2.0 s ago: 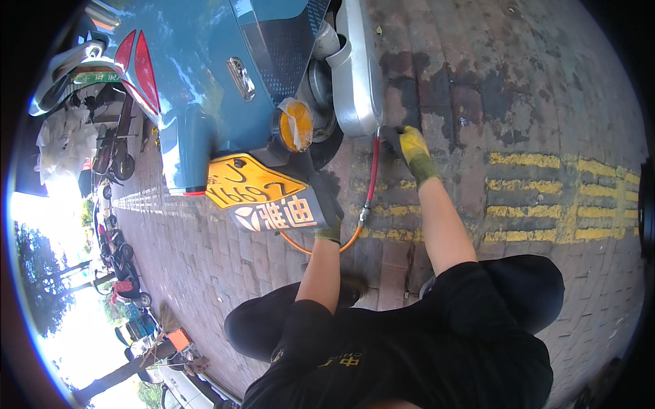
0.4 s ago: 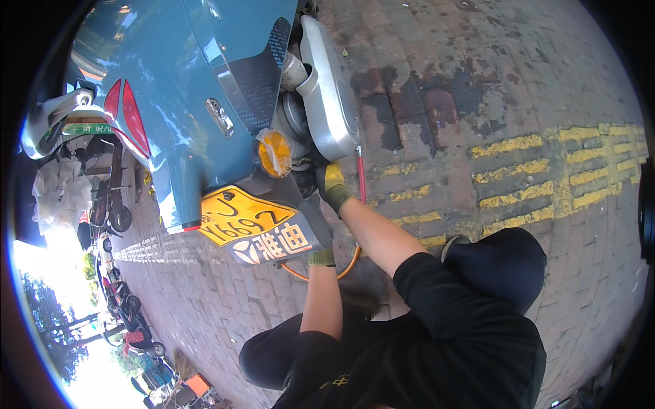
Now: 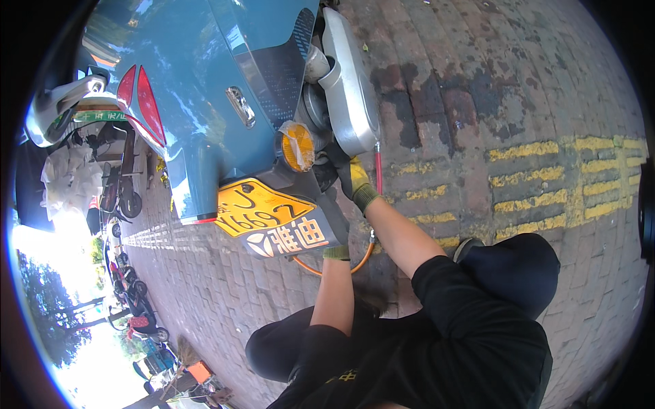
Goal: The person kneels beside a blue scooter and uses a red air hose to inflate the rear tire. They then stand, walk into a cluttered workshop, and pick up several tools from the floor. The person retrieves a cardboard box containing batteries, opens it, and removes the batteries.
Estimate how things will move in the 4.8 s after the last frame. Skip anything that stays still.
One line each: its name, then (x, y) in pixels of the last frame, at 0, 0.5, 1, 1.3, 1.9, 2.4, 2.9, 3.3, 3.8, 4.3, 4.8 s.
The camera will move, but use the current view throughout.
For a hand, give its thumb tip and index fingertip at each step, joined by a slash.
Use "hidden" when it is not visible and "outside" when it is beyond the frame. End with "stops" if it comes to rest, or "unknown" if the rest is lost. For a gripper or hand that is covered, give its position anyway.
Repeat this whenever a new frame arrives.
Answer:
left hand: (322, 198)/(312, 190) (331, 200)/(322, 191) (330, 200)/(323, 191) (331, 200)/(324, 190) (329, 199)/(323, 189) (331, 199)/(325, 190) (340, 194)/(326, 182) (337, 200)/(327, 186) (337, 201)/(330, 195) (342, 196)/(330, 179) (342, 195)/(326, 172)
right hand: (329, 152)/(329, 145) (329, 151)/(335, 145) (328, 153)/(338, 145) (331, 155)/(332, 145) (336, 152)/(340, 146) (338, 150)/(337, 144) (327, 153)/(333, 145) (330, 166)/(330, 159) (325, 171)/(328, 160) (331, 181)/(326, 164) (331, 176)/(328, 165)

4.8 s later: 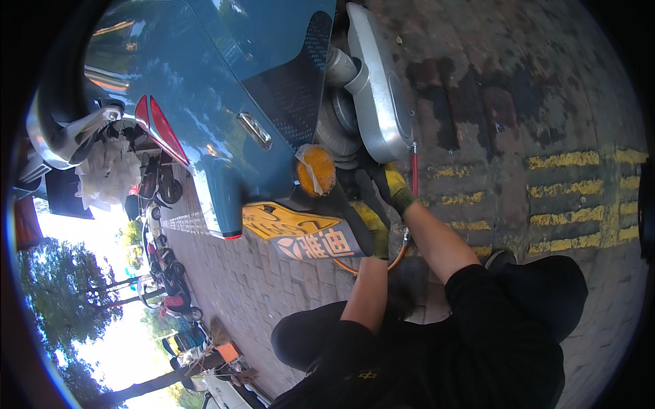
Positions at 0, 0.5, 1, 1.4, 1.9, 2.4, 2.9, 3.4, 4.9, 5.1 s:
orange air hose with red nozzle: (414, 174) (413, 211) (401, 207) (350, 206) (286, 204) (274, 208) (296, 197) (296, 197) (328, 198) (312, 218)
black printed mud flap: (315, 244) (315, 244) (315, 244) (315, 244) (315, 244) (315, 244) (346, 234) (355, 224) (347, 233) (335, 254)
left hand: (376, 198)/(360, 175) (370, 198)/(354, 186) (414, 223)/(397, 219) (396, 215)/(396, 209) (334, 212)/(345, 200) (293, 231)/(301, 217) (320, 208)/(328, 203) (322, 208)/(329, 202) (332, 215)/(335, 212) (331, 236)/(337, 235)
right hand: (366, 177)/(364, 165) (386, 152)/(391, 142) (400, 171)/(402, 165) (369, 207)/(367, 199) (283, 219)/(285, 210) (260, 256)/(255, 234) (382, 208)/(401, 188) (401, 193)/(397, 182) (374, 236)/(375, 237) (368, 254)/(378, 249)

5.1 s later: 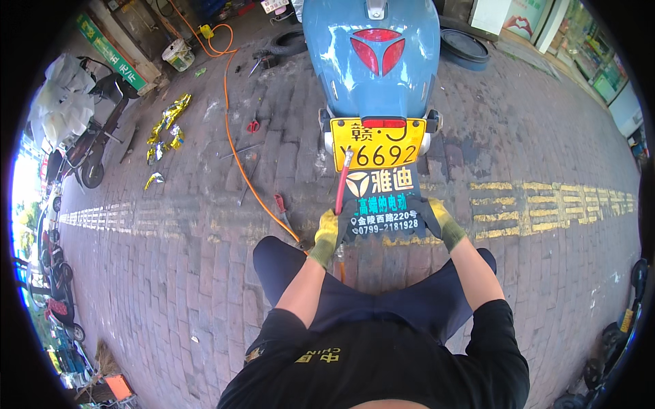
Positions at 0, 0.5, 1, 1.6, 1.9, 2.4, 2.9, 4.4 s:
orange air hose with red nozzle: (341, 188) (296, 207) (354, 256) (137, 242) (167, 192) (169, 85) (143, 51) (206, 53)
black printed mud flap: (383, 201) (381, 199) (377, 181) (377, 181) (377, 181) (377, 181) hidden hidden
left hand: (352, 207)/(347, 214) (314, 205)/(330, 206) (349, 239)/(354, 236) (67, 148)/(106, 140) (94, 94)/(125, 87) (116, 28)/(128, 31) (125, 1)/(132, 6) (181, 12)/(186, 8)
right hand: (408, 201)/(405, 207) (410, 205)/(410, 210) (418, 241)/(432, 226) (362, 305)/(369, 298) (257, 184)/(268, 200) (156, 107)/(159, 123) (181, 34)/(184, 46) (184, 7)/(187, 9)

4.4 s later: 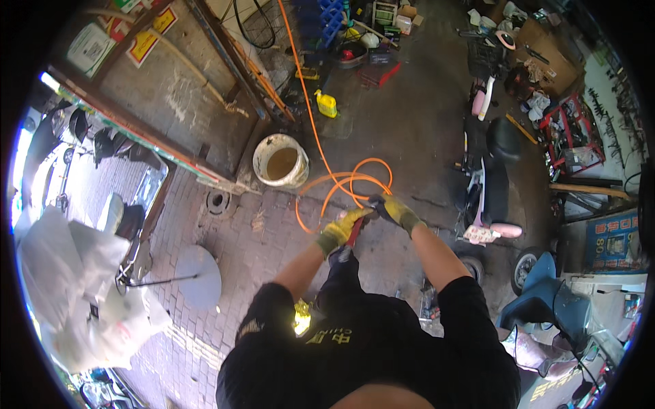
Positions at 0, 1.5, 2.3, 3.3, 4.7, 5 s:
orange air hose with red nozzle: (355, 231) (357, 158) stops
left hand: (364, 224)/(374, 213) (288, 234)/(289, 235) (286, 185)/(290, 185) (435, 386)/(441, 381) (395, 387)/(392, 388) (391, 392)/(388, 389)
right hand: (369, 204)/(370, 197) (333, 106)/(335, 106) (348, 156)/(345, 161) outside (382, 400)/(384, 400) (383, 397)/(383, 394)

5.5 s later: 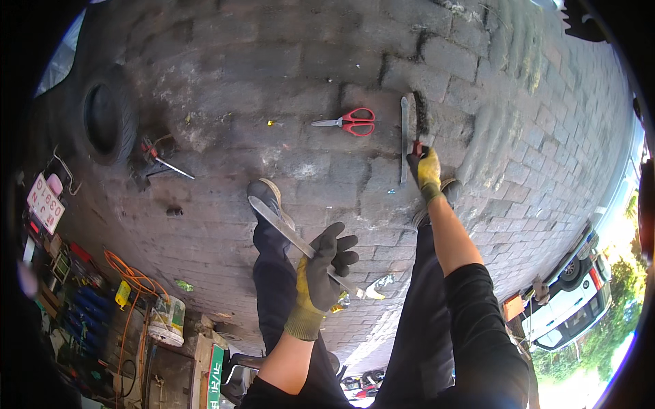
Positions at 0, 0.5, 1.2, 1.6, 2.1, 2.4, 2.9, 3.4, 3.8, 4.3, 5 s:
flat steel tire lever: (299, 242) (276, 253) (242, 259) (177, 284) (161, 288) (169, 292) (166, 283) (173, 280) (183, 273) (183, 275) (188, 275)
flat steel tire lever: (404, 140) (404, 130) (335, 122) (189, 227) (165, 267) (175, 275) (172, 264) (179, 264) (188, 256) (191, 262) (196, 262)
red-handled wire brush: (420, 128) (416, 133) (337, 127) (188, 244) (173, 285) (179, 293) (180, 283) (186, 281) (195, 278) (194, 281) (202, 280)
red-handled scissors: (350, 123) (350, 123) (351, 146) (231, 248) (182, 279) (179, 284) (182, 279) (185, 283) (190, 283) stops
T-handle socket wrench: (167, 169) (167, 169) (167, 169) (167, 169) (167, 169) (174, 154) (179, 260) (171, 266) (178, 260) (182, 262) (184, 264)
cordless impact wrench: (145, 164) (145, 164) (145, 164) (145, 164) (145, 164) (145, 164) (145, 164) (145, 164) (169, 126) (180, 187) (174, 208)
long slim steel socket: hidden hidden hidden hidden hidden hidden hidden hidden hidden (165, 142) (153, 161)
left hand: (332, 242)/(338, 227) (316, 248)/(324, 230) (284, 246)/(294, 225) (196, 273)/(204, 241) (169, 272)/(168, 257) (172, 280)/(169, 264) (171, 274)/(170, 254) (174, 279)/(174, 262) (180, 277)/(182, 261) (184, 276)/(184, 260) (180, 281)/(179, 268)
right hand: (413, 149)/(420, 149) (392, 151)/(397, 149) (343, 146)/(348, 141) (239, 272)/(220, 237) (169, 181)/(168, 164) (182, 155)/(187, 149) (178, 248)/(179, 237) (152, 201)/(161, 193) (177, 122)/(164, 107) (193, 175)/(189, 156) (162, 164)/(165, 157)

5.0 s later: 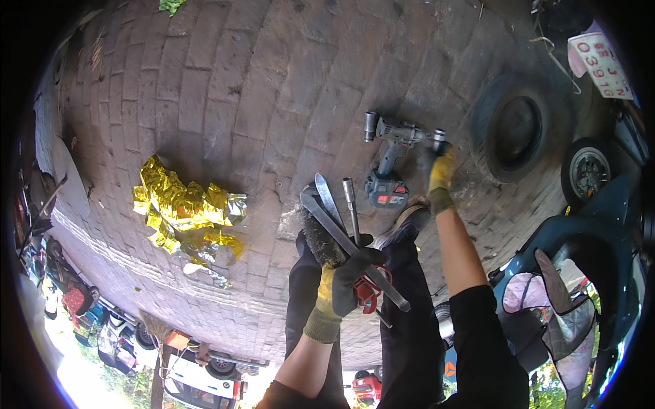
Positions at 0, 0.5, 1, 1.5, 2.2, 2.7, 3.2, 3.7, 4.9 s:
flat steel tire lever: (355, 252) (345, 253) (353, 254) (349, 251) (410, 398) hidden hidden hidden hidden
flat steel tire lever: (331, 207) (315, 208) (327, 209) (317, 206) (407, 385) hidden hidden hidden hidden
red-handled wire brush: (325, 245) (315, 247) (323, 247) (316, 245) (390, 404) hidden hidden hidden hidden
red-handled scissors: (369, 288) (362, 287) (366, 290) (362, 285) outside hidden hidden hidden hidden
T-handle socket wrench: (355, 223) (341, 223) (351, 226) (341, 220) outside hidden hidden hidden hidden
cordless impact wrench: (391, 156) (391, 156) (391, 156) (393, 157) (491, 333) (612, 322) hidden hidden hidden
short steel socket: (370, 126) (362, 128) (422, 180) (376, 166) hidden hidden hidden hidden hidden
long slim steel socket: (439, 141) (355, 121) (441, 159) (376, 174) hidden hidden hidden hidden hidden
left hand: (379, 284)/(375, 255) (364, 273)/(362, 250) (359, 262)/(368, 247) (356, 257)/(362, 240) (412, 399)/(424, 388) unknown
right hand: (426, 141)/(427, 140) (372, 120)/(375, 112) (427, 163)/(423, 151) (379, 149)/(381, 150) (487, 300)/(480, 304) (618, 274)/(614, 279) unknown

